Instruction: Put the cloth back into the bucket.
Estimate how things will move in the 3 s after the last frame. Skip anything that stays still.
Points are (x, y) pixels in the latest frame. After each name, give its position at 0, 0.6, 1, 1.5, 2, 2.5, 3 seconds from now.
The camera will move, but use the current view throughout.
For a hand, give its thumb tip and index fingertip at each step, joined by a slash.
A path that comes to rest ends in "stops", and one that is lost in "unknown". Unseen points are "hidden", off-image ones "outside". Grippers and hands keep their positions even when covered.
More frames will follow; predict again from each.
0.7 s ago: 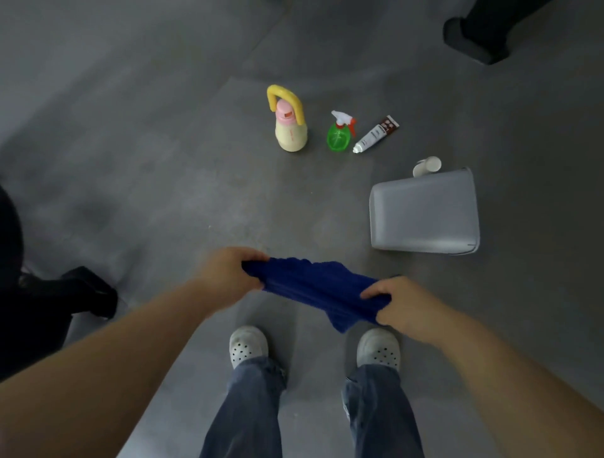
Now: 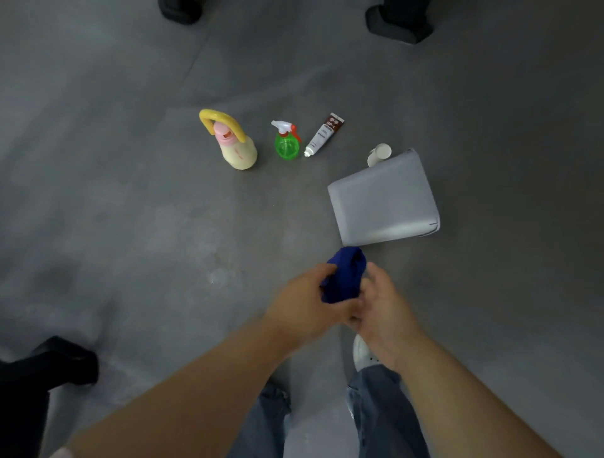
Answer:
blue cloth: (344, 274) (409, 251) (375, 249) (237, 267) (189, 342) (205, 332) (224, 318)
gray plastic bucket: (385, 201) (385, 201) (377, 200) (307, 230) (270, 274) (247, 279) (247, 279)
left hand: (360, 302)/(345, 273) (395, 238)/(404, 237) (362, 246)/(374, 238) (235, 258)/(231, 257) (177, 332)/(176, 323) (192, 314)/(200, 310) (197, 301)/(202, 289)
right hand: (362, 267)/(331, 271) (436, 243)/(456, 230) (416, 223)/(416, 223) (290, 273)/(289, 266) (266, 333)/(264, 329) (210, 318)/(209, 319) (242, 318)/(244, 308)

